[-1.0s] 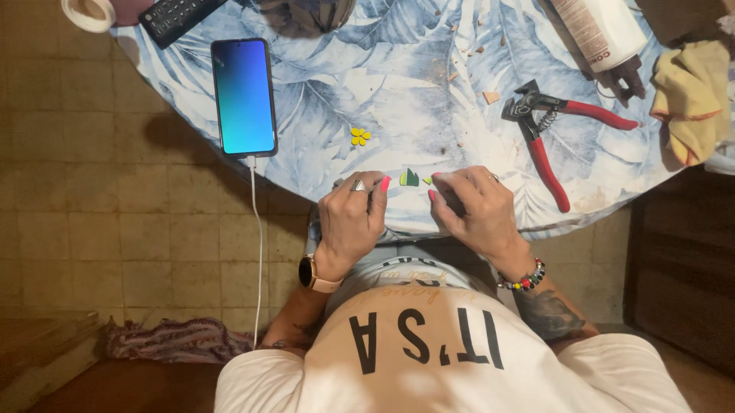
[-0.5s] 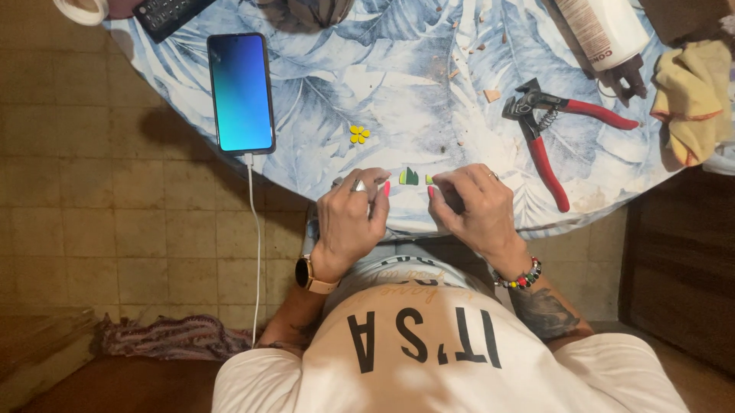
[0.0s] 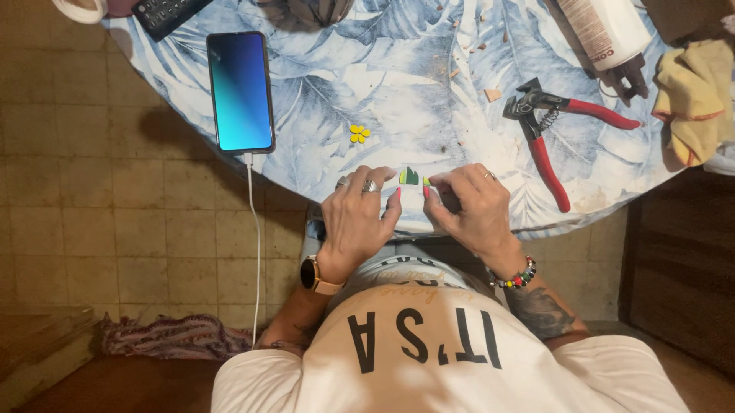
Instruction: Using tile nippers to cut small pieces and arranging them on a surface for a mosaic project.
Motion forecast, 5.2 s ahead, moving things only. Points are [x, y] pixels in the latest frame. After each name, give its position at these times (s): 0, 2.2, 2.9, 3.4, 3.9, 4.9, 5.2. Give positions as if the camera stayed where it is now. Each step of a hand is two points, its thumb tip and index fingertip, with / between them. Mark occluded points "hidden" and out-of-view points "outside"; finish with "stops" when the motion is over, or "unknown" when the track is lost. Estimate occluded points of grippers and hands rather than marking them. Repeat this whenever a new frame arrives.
left hand: [394, 195]/[391, 175] [332, 192]/[317, 171] [344, 168]/[329, 152] [352, 168]/[340, 152] [361, 170]/[349, 154] [369, 191]/[363, 179] [372, 186]/[365, 175]
right hand: [427, 189]/[433, 181] [575, 313]/[587, 342] [487, 237]/[475, 244] [465, 219]/[448, 212] [496, 187]/[489, 169] [466, 170]/[462, 168] [438, 192]/[444, 176]

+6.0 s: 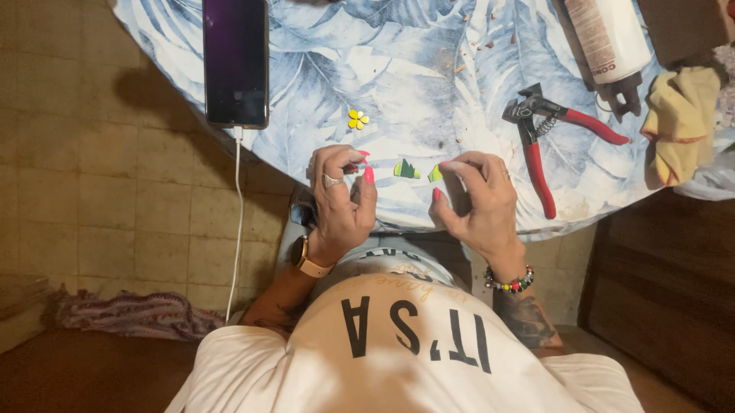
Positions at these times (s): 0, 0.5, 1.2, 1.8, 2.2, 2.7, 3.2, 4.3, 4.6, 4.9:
red-handled tile nippers: [541, 125] [541, 125] [541, 125] [541, 125] [541, 125] [541, 125] [541, 125] [542, 125] [567, 117] [617, 109]
left hand: [366, 170]/[363, 158] [365, 170]/[362, 159] [364, 169]/[361, 158] [365, 169]/[362, 158] [367, 170]/[363, 159] [364, 174]/[359, 162] outside/[419, 376] [484, 166]/[464, 174] [517, 134]/[497, 144] [541, 92]/[502, 109]
right hand: [436, 187]/[445, 169] [437, 184]/[448, 174] [433, 184]/[440, 169] [427, 182]/[436, 169] [425, 185]/[435, 166] [430, 181]/[438, 170] [434, 182]/[439, 169] [515, 162]/[553, 152] [567, 147]/[578, 161] [633, 139]/[632, 161]

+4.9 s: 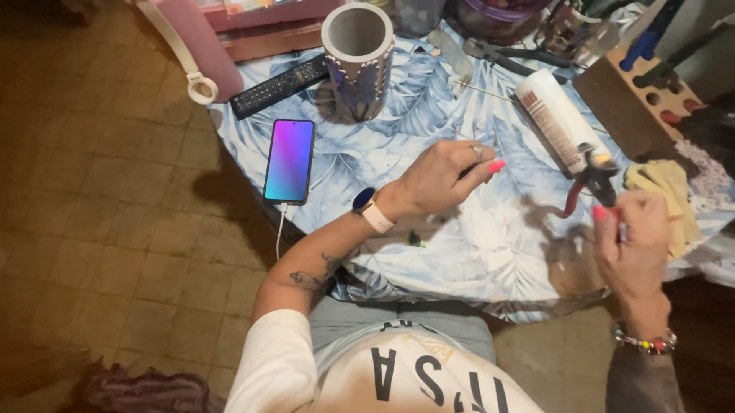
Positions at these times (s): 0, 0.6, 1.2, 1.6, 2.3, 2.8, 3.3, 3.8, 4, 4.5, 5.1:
red-handled tile nippers: [597, 190] [531, 142] [501, 160] stops
larger lime green tile piece: hidden [472, 129] [484, 146] [484, 145] [481, 145] stops
left hand: [497, 166]/[477, 180] [467, 121]/[451, 143] [486, 139]/[472, 151] [484, 135]/[474, 147] [483, 135]/[475, 148] [479, 135]/[473, 148] [481, 131]/[476, 145] [478, 132]/[470, 147] stops
right hand: [603, 208]/[610, 228] [548, 162]/[540, 132] [533, 183]/[529, 157] [531, 183]/[526, 159] [528, 178]/[529, 158] [525, 175]/[526, 155] [524, 180]/[522, 149] [522, 179]/[519, 147] [522, 179]/[520, 151] stops

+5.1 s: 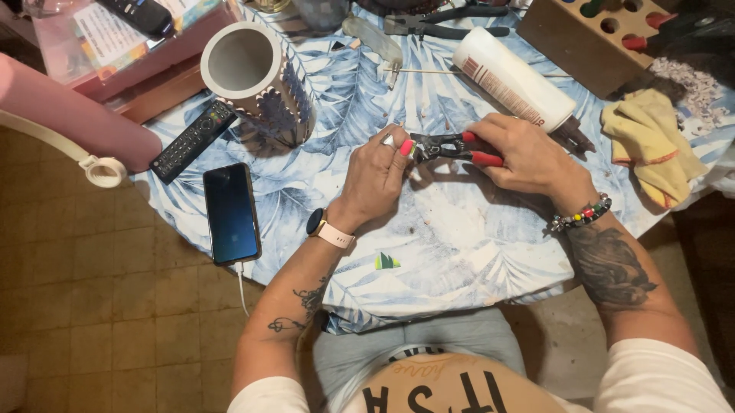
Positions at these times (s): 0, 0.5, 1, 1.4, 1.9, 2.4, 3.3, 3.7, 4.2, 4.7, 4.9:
red-handled tile nippers: [454, 147] [454, 147] [455, 151] [455, 149] [453, 151] [451, 165] [453, 169] [456, 151] stops
larger lime green tile piece: [411, 153] [414, 151] [414, 158] [411, 154] [410, 155] [407, 168] [413, 160] stops
left hand: [404, 141]/[407, 158] [405, 139]/[408, 157] [409, 154]/[406, 164] [404, 148]/[406, 160] [405, 151]/[406, 160] [403, 165]/[400, 173] [405, 170]/[399, 181] [403, 148]/[410, 162] stops
right hand: [480, 166]/[471, 138] [480, 166]/[470, 136] [483, 167]/[471, 138] [484, 171]/[470, 141] [484, 174]/[468, 138] [482, 180]/[464, 147] [483, 183]/[464, 154] [485, 173]/[472, 144] [483, 169]/[476, 146] [482, 173]/[467, 137] [481, 174]/[467, 138]

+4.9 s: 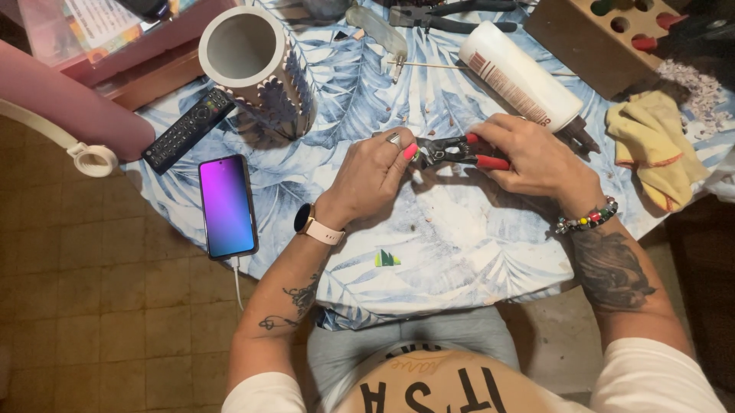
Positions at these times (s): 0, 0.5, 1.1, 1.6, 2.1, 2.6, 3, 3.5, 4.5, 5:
left hand: [410, 146]/[411, 160] [407, 139]/[412, 156] [410, 143]/[409, 155] [410, 139]/[411, 155] [404, 138]/[408, 156] [406, 137]/[408, 155] [402, 133]/[411, 154] [405, 136]/[410, 153] [410, 145]/[409, 157] [405, 149]/[410, 154]

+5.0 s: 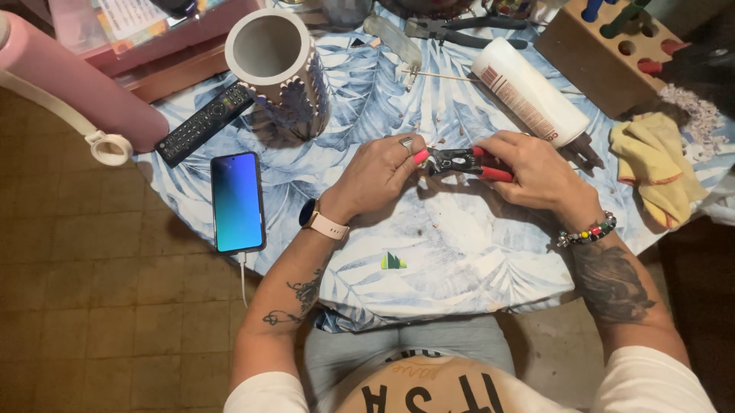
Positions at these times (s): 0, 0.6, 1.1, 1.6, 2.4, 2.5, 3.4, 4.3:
larger lime green tile piece: [424, 163] hidden hidden hidden [426, 148] stops
left hand: [421, 155]/[424, 160] [424, 147]/[425, 157] [425, 149]/[422, 160] [424, 147]/[424, 161] stops

